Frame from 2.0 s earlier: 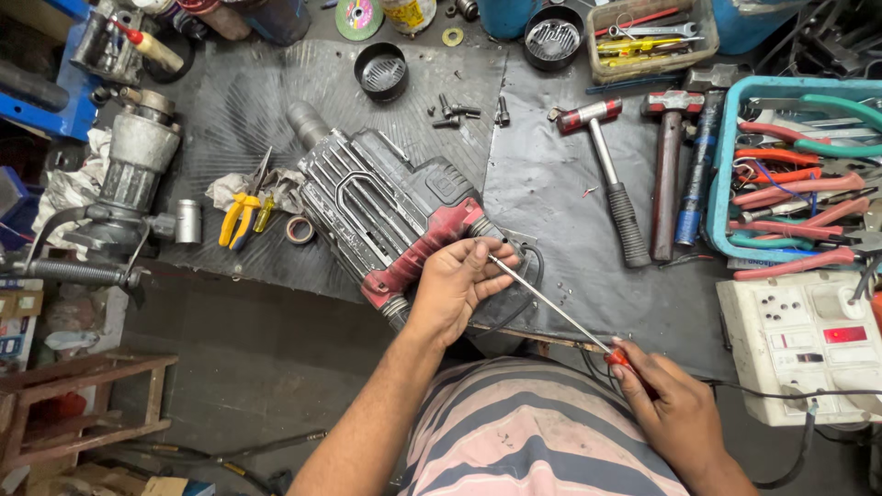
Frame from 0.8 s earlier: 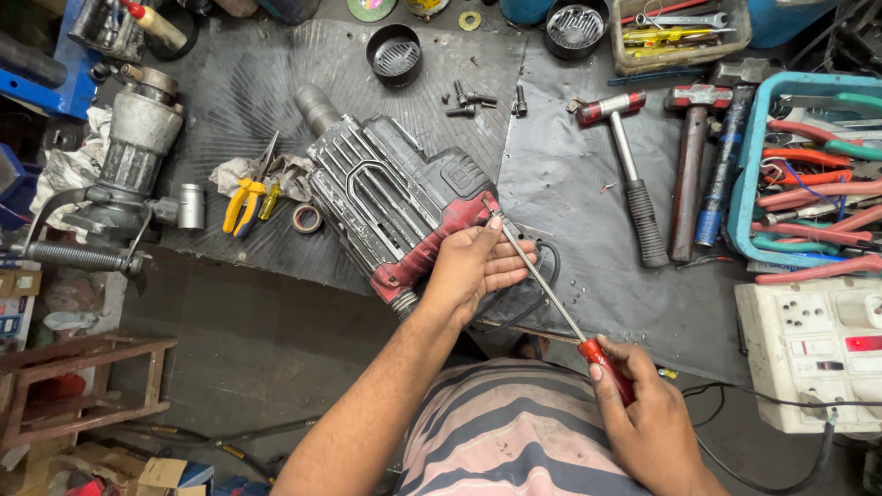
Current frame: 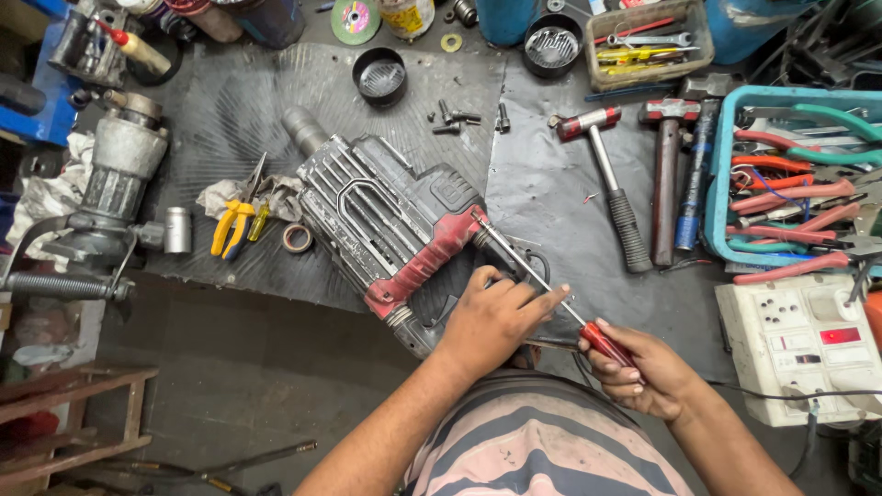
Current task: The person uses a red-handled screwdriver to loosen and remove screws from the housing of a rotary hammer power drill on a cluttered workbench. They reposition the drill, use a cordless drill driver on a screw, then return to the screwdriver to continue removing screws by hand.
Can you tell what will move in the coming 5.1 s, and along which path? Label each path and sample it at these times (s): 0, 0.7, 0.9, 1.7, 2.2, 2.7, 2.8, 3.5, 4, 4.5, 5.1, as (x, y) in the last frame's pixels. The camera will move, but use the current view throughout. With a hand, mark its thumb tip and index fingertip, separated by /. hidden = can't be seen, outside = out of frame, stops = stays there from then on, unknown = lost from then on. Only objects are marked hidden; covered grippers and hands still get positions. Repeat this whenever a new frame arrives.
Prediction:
left hand: (545, 317)/(564, 289) (544, 307)/(555, 290) (548, 302)/(556, 283) (551, 306)/(554, 285) (548, 301)/(561, 277) (537, 303)/(555, 282) (539, 306)/(559, 288) (542, 301)/(559, 289) (541, 301)/(558, 290) (544, 299)/(558, 281) (562, 302)/(563, 277)
right hand: (604, 320)/(588, 348) (600, 343)/(591, 335) (604, 365)/(614, 337) (598, 359)/(617, 336) (602, 343)/(624, 320) (599, 349)/(616, 322) (597, 347)/(612, 323) (604, 316)/(588, 314) (614, 334)/(586, 348) (599, 341)/(605, 323) (599, 338)/(611, 319)

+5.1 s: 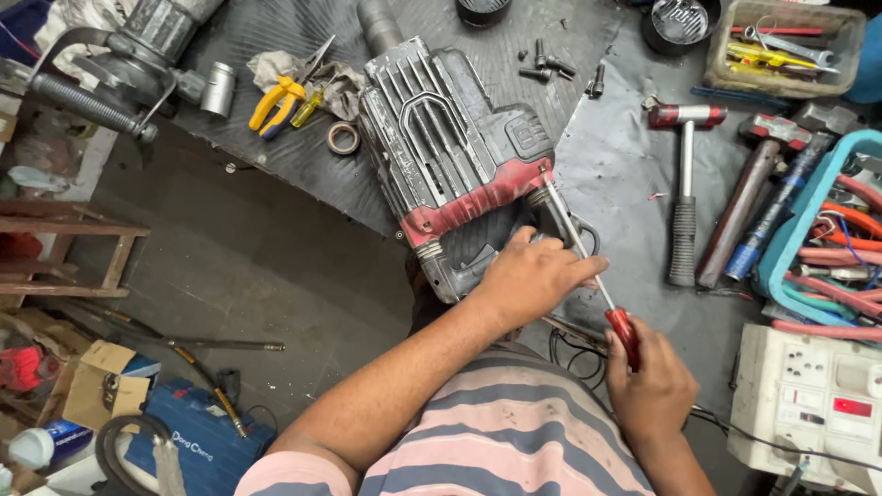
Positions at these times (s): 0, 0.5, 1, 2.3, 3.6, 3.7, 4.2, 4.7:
left hand: (590, 290)/(600, 266) (593, 279)/(598, 248) (588, 271)/(588, 250) (536, 252)/(572, 210) (538, 184)/(531, 164) (528, 100)/(518, 69) (528, 106)/(518, 108) (529, 114)/(523, 114)
right hand: (612, 336)/(631, 322) (616, 341)/(624, 323) (607, 336)/(621, 317) (607, 331)/(622, 318) (613, 319)/(632, 309) (610, 323)/(630, 309) (614, 320)/(620, 312) (614, 318)/(585, 333)

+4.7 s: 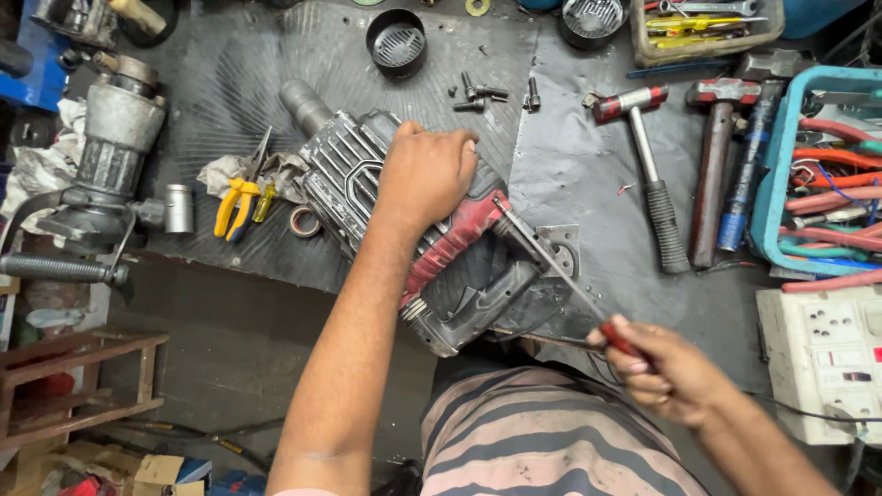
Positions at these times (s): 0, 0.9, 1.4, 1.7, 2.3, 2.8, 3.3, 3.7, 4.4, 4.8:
red-handled screwdriver: (575, 287) (564, 301) (578, 297) (568, 304) (571, 294) (569, 302) (636, 260) stops
left hand: (473, 149)/(469, 148) (472, 153)/(474, 135) (474, 153)/(468, 130) (473, 152)/(471, 136) (471, 151)/(468, 134) (473, 150)/(470, 134) (478, 149)/(461, 148) stops
right hand: (622, 319)/(598, 342) (597, 335)/(581, 353) (603, 340)/(622, 332) (599, 331)/(590, 360) (601, 348)/(620, 331) (613, 329)/(588, 355) (649, 324)/(661, 294) outside outside unknown

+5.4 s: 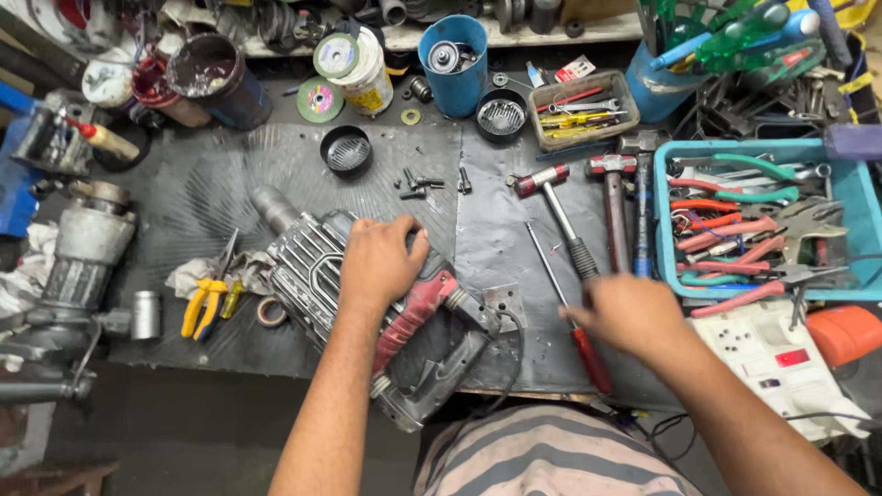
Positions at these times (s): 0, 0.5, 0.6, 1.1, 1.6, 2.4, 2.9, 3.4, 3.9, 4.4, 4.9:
red-handled screwdriver: (566, 306) (572, 308) (577, 318) (524, 351) (520, 348) (519, 343) (525, 351) (523, 349) (529, 362) (528, 348) (526, 349)
left hand: (427, 236)/(413, 234) (432, 231)/(419, 234) (439, 244)/(426, 232) (447, 303)/(453, 274) (444, 298)/(448, 282) (416, 235)/(406, 241) stops
right hand: (562, 318)/(595, 310) (591, 355)/(589, 351) (587, 377)/(587, 362) (555, 402)/(558, 367) (553, 398)/(553, 360) (552, 388)/(559, 362) (570, 364)/(549, 388) (561, 398)/(574, 382) (576, 381)/(569, 419) (564, 393)/(577, 372) (573, 378)/(557, 398)

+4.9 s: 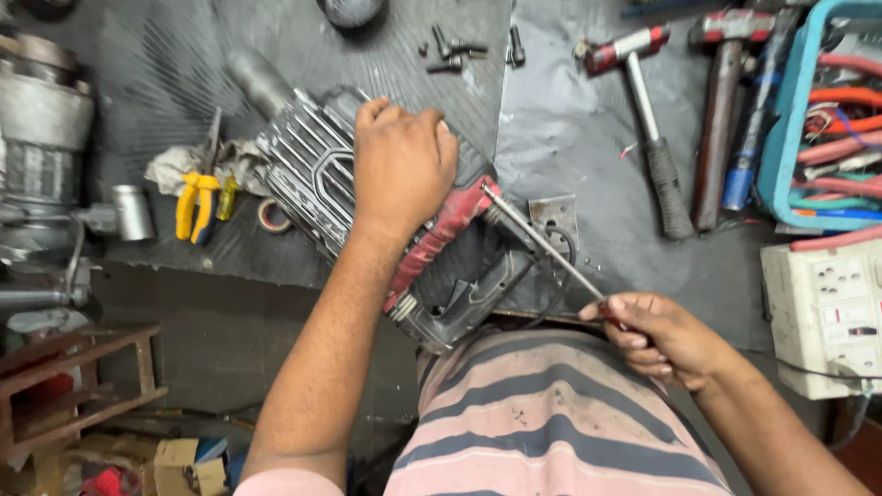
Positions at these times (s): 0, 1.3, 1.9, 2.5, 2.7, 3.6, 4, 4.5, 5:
red-handled screwdriver: (568, 267) (575, 273) (569, 280) (569, 276) (564, 275) (569, 271) (565, 285) (660, 273) (639, 265)
grey and red rotary hammer drill: (386, 197) (384, 195) (381, 194) (382, 194) (382, 192) (382, 192) (379, 194) (400, 196) (350, 224)
left hand: (447, 127)/(439, 127) (441, 137)/(439, 122) (444, 137)/(437, 121) (442, 136)/(439, 122) (442, 135)/(438, 121) (447, 139)/(437, 131) (440, 131)/(436, 118) (514, 308)/(483, 263) (472, 301)/(450, 301)
right hand: (618, 302)/(594, 319) (606, 319)/(615, 307) (620, 296)/(603, 334) (596, 320)/(609, 310) (608, 305)/(605, 342) (595, 298)/(611, 319) (585, 282)/(605, 324) (660, 325)/(640, 333) (623, 317)/(617, 322)

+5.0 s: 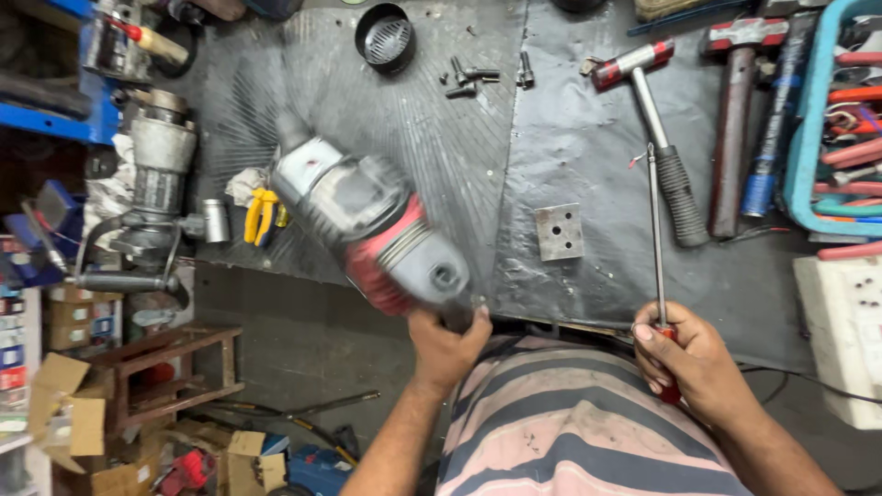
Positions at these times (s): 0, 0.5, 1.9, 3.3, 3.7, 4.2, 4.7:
red-handled screwdriver: (660, 276) (650, 294) (618, 251) (542, 53) (526, 56) (505, 67) (477, 5)
grey and red rotary hammer drill: (369, 227) (357, 259) (343, 260) (341, 251) stops
left hand: (484, 304)/(464, 303) (487, 323)/(471, 319) (494, 335)/(477, 335) (323, 338)/(328, 328) (351, 330)/(357, 320) (398, 340)/(400, 333) (416, 373)/(417, 360)
right hand: (641, 329)/(638, 335) (629, 347)/(629, 348) (596, 310)/(605, 315) (531, 85)/(546, 65) (522, 84)/(534, 66) (511, 86)/(523, 72) (481, 30)/(485, 13)

